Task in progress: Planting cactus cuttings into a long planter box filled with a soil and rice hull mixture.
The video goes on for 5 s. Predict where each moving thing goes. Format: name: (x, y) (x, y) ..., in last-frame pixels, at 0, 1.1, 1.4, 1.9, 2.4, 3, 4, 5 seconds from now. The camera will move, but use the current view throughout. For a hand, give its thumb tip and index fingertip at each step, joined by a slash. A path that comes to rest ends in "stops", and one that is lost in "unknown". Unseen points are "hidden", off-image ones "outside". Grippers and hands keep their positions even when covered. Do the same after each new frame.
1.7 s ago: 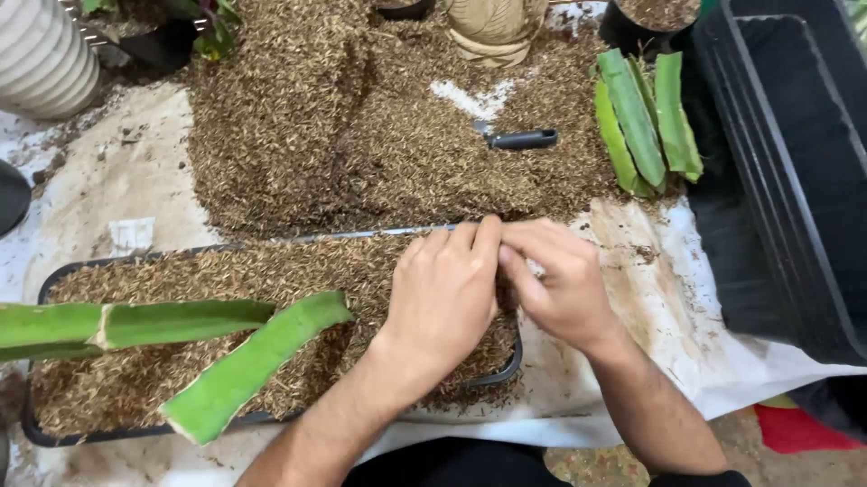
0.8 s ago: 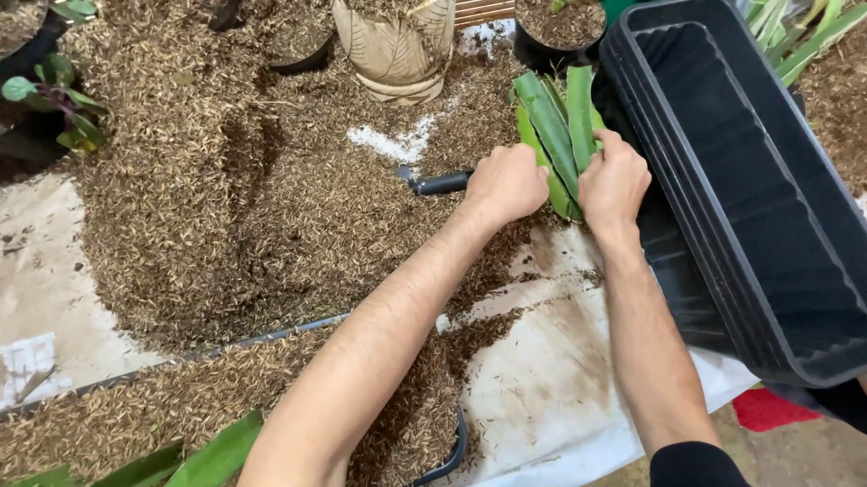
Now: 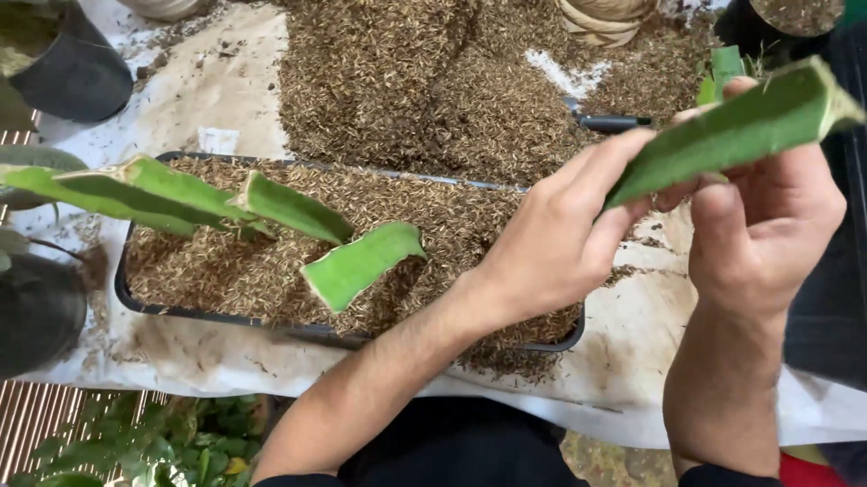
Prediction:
dark green cactus cutting: (729, 131) (523, 230) (522, 234) (534, 228) (520, 247) (531, 244) (541, 261) (542, 262)
bright green curved cactus cutting: (363, 264) (408, 289) (429, 274) (410, 285) (442, 280) (411, 262) stops
left hand: (631, 203)/(657, 136) (423, 270)/(416, 219) (423, 247)/(424, 214) (407, 270)/(402, 209) (421, 264)/(419, 233) (392, 307)/(383, 283) (501, 261)/(529, 226) (503, 262)/(528, 227)
right hand: (712, 193)/(729, 94) (513, 261)/(515, 209) (512, 257)/(514, 217) (518, 257)/(526, 211) (504, 261)/(506, 232) (530, 249)/(512, 230) (518, 293)/(530, 221) (518, 369)/(526, 299)

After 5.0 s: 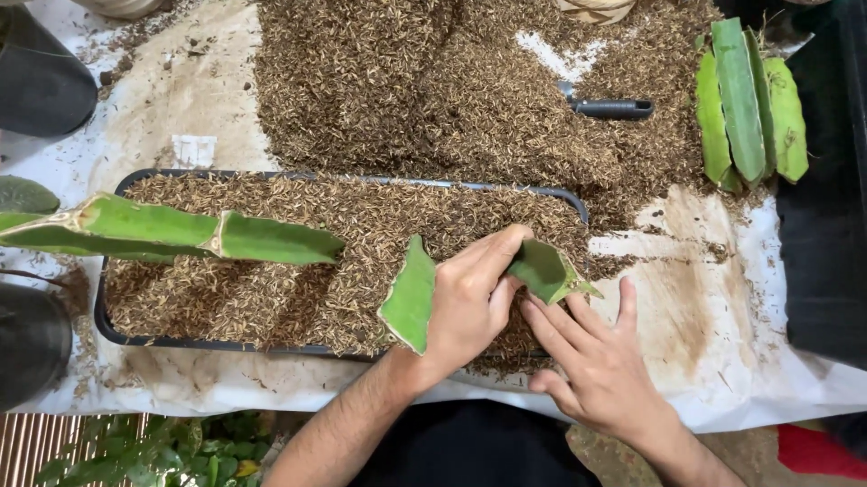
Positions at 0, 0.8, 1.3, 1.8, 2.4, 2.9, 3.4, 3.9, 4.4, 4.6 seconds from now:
left hand: (506, 270)/(532, 233) (495, 272)/(525, 225) (504, 271)/(521, 224) (490, 362)/(485, 318) (493, 350)/(477, 292) (472, 352)/(462, 311) (466, 337)/(433, 345) (401, 319)/(397, 279) (436, 315)/(428, 270) (407, 330)/(409, 305)
right hand: (525, 378)/(530, 304) (526, 374)/(507, 306) (576, 316)/(570, 302) (526, 274)/(517, 234) (523, 278)/(519, 227) (512, 197)/(495, 171) (463, 261)/(452, 243) (440, 255)/(420, 235) (445, 260)/(425, 244) (466, 234)/(444, 218)

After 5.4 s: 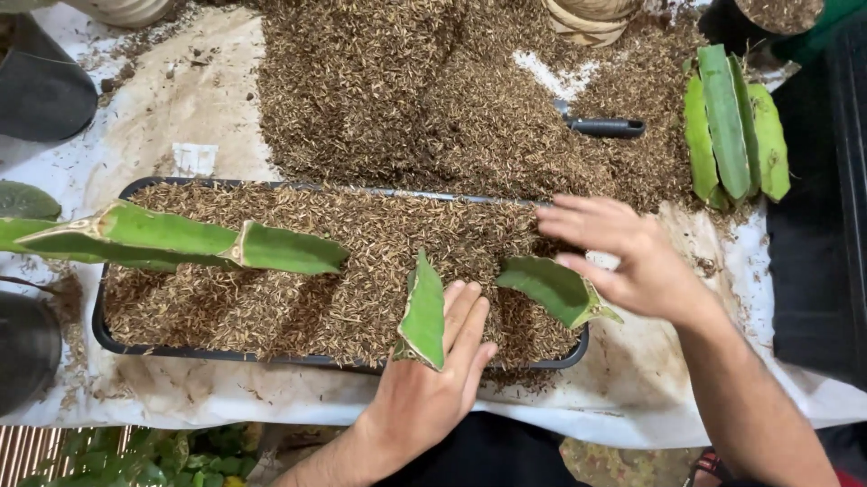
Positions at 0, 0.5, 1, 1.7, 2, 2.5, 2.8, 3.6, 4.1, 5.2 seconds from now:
left hand: (494, 344)/(487, 302) (509, 333)/(494, 286) (506, 332)/(495, 286) (529, 318)/(499, 252) (519, 302)/(505, 242) (496, 281)/(491, 229) (507, 288)/(496, 230) (508, 296)/(502, 234) (497, 283)/(494, 233) (502, 314)/(500, 259)
right hand: (558, 259)/(537, 224) (539, 269)/(523, 229) (515, 235)/(482, 226) (519, 277)/(486, 246) (552, 282)/(518, 228) (557, 301)/(501, 258) (538, 256)/(498, 230) (549, 307)/(528, 261) (521, 301)/(522, 282) (532, 327)/(538, 291)

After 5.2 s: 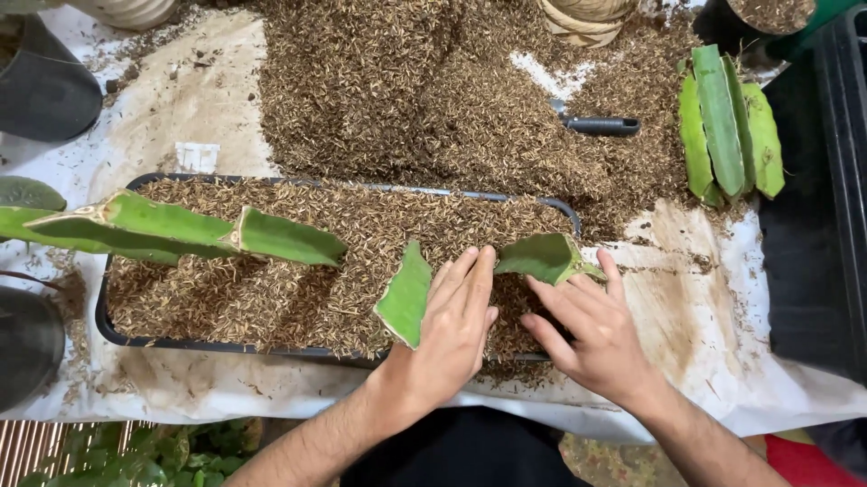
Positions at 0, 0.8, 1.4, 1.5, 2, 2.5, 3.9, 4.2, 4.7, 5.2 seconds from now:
long black planter box filled with soil mix: (341, 268) (341, 268) (341, 268) (341, 268) (341, 268) (341, 268) (341, 268) (341, 268) (351, 285) (342, 279)
left hand: (493, 306)/(490, 250) (498, 290)/(482, 232) (501, 289)/(486, 235) (502, 290)/(486, 237) (515, 287)/(483, 210) (483, 336)/(479, 286) (375, 338)/(348, 300) (369, 323)/(292, 285) (371, 315)/(294, 271) (357, 310)/(278, 265)
right hand: (524, 319)/(529, 283) (521, 303)/(522, 293) (505, 293)/(510, 285) (503, 296)/(510, 288) (509, 326)/(485, 232) (514, 350)/(513, 310) (587, 294)/(582, 281) (469, 173)/(447, 152) (375, 190)/(356, 185) (362, 186)/(345, 185)

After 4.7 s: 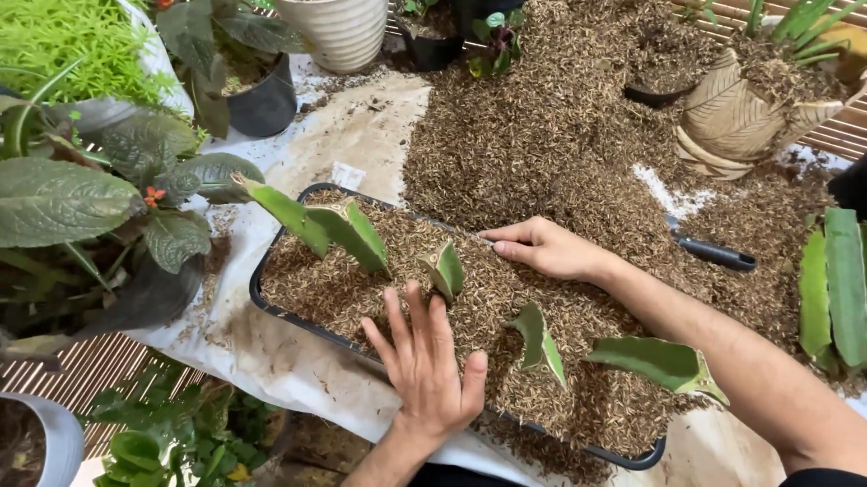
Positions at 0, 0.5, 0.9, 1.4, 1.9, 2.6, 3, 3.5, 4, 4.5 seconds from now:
dark green cactus cutting: (656, 365) (656, 365) (518, 284) (469, 277) (469, 301) (317, 270) (214, 242) (207, 236) (183, 223) (182, 229)
bright green curved cactus cutting: (539, 342) (539, 342) (429, 205) (416, 181) (446, 190) (321, 159) (236, 138) (232, 132) (210, 122) (209, 131)
long black planter box filled with soil mix: (454, 325) (448, 317) (422, 244) (429, 232) (454, 234) (372, 207) (329, 197) (309, 191) (302, 186) (291, 188)
left hand: (479, 358)/(432, 298) (469, 349)/(422, 289) (398, 224)/(366, 162) (389, 168)/(362, 111) (436, 181)/(438, 123) (343, 118)/(330, 99) (299, 134)/(299, 124) (273, 124)/(268, 105) (262, 119)/(263, 100) (233, 185)/(244, 165)
right hand: (496, 250)/(477, 240) (485, 243)/(467, 237) (459, 178)/(449, 171) (476, 185)/(466, 180) (516, 203)/(509, 197) (438, 188)/(444, 180) (381, 176)/(402, 160) (363, 177)/(384, 165) (351, 176)/(376, 162) (352, 201)/(358, 185)

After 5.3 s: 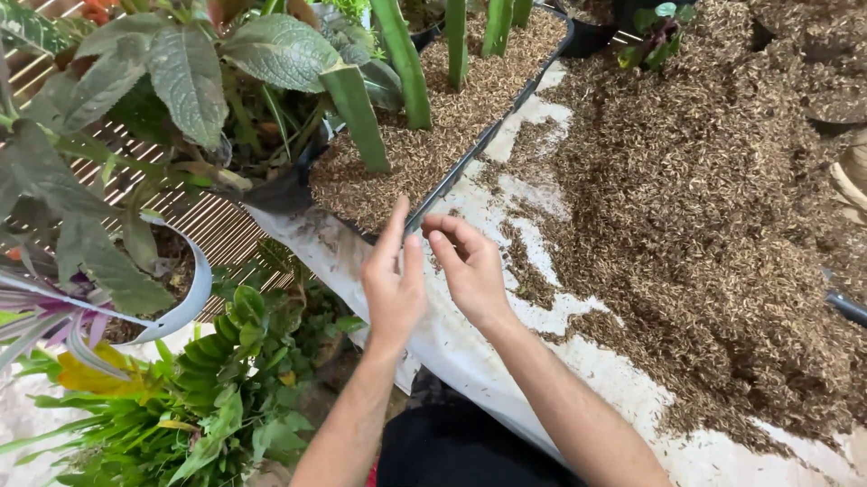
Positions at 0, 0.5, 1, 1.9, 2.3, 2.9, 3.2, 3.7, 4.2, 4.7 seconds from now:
small black-handled trowel: (847, 306) (847, 306) (843, 293) (620, 234) (574, 113) (593, 60) (591, 90) (626, 119) (596, 124) (569, 225)
left hand: (414, 237)/(408, 197) (612, 282)/(621, 253) (604, 269)/(605, 243) (579, 221)/(571, 201) (573, 141)/(571, 122) (568, 86)/(581, 65) (570, 117)/(579, 104) (612, 152)/(617, 132) (594, 145)/(588, 134) (563, 252)/(563, 242)
right hand: (434, 233)/(425, 217) (684, 274)/(680, 264) (846, 312)/(849, 319) (614, 275)/(607, 266) (543, 195)/(553, 169) (587, 241)/(585, 217) (589, 240)/(586, 216) (621, 250)/(613, 231) (624, 266)/(617, 249) (553, 277)/(563, 231)

